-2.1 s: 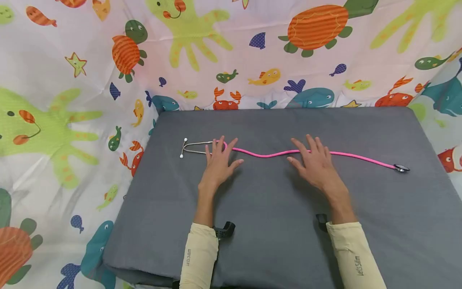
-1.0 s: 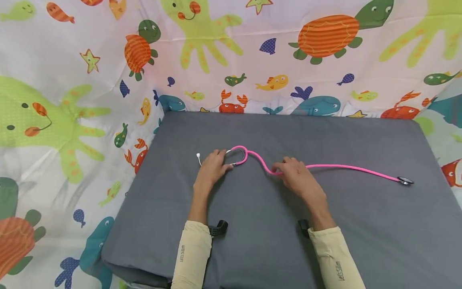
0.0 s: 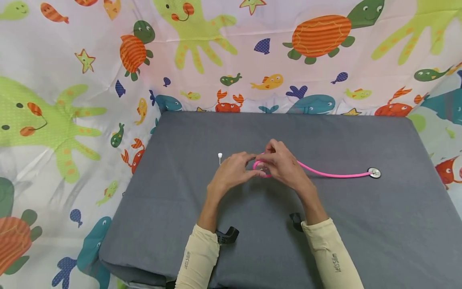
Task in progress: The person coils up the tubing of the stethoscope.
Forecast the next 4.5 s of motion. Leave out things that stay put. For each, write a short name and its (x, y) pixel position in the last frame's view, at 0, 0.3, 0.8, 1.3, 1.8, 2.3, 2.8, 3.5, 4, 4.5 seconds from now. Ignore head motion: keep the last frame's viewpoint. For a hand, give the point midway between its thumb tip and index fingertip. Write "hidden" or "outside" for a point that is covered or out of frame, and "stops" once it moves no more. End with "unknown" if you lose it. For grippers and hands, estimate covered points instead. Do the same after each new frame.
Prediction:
pink stethoscope: (263, 169) (264, 169) (270, 169) (268, 161) (261, 142) (258, 145) (268, 154) (278, 167) (282, 172) (282, 163)
left hand: (262, 166) (264, 169) (264, 168) (260, 160) (252, 139) (252, 137) (264, 151) (276, 162) (280, 171) (275, 157)
right hand: (259, 164) (261, 161) (266, 160) (279, 157) (271, 169) (262, 187) (266, 173) (279, 150) (284, 154) (295, 150)

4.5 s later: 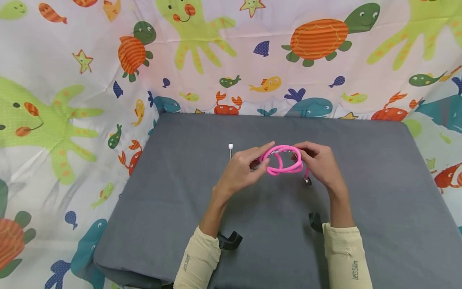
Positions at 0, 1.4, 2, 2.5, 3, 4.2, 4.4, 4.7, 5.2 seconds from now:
pink stethoscope: (280, 161) (270, 154) (277, 161) (280, 163) (279, 168) (265, 144) (263, 142) (263, 146) (269, 156)
left hand: (273, 155) (268, 150) (276, 156) (278, 159) (279, 170) (265, 146) (263, 145) (262, 148) (270, 158)
right hand: (293, 150) (273, 177) (283, 158) (283, 152) (282, 154) (270, 166) (268, 166) (269, 167) (281, 149)

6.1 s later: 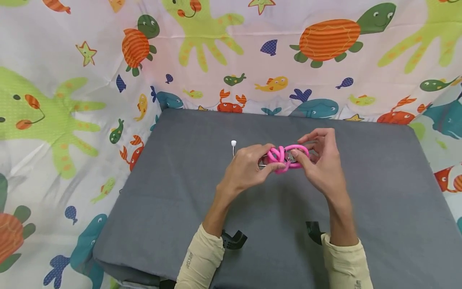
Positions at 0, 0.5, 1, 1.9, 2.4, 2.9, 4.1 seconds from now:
pink stethoscope: (281, 157) (278, 153) (280, 163) (284, 175) (289, 180) (288, 168) (271, 148)
left hand: (280, 161) (277, 154) (281, 168) (284, 178) (287, 189) (290, 174) (274, 153)
right hand: (298, 147) (297, 150) (301, 149) (308, 143) (304, 139) (289, 150) (288, 179)

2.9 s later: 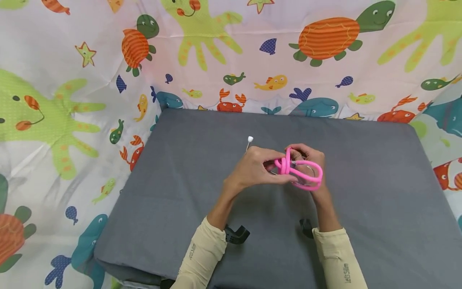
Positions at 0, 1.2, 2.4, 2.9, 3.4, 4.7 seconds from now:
pink stethoscope: (287, 167) (270, 147) (280, 161) (279, 155) (279, 153) (278, 159)
left hand: (290, 173) (274, 152) (283, 165) (283, 159) (282, 156) (280, 163)
right hand: (289, 149) (288, 178) (300, 147) (302, 146) (299, 150) (297, 153)

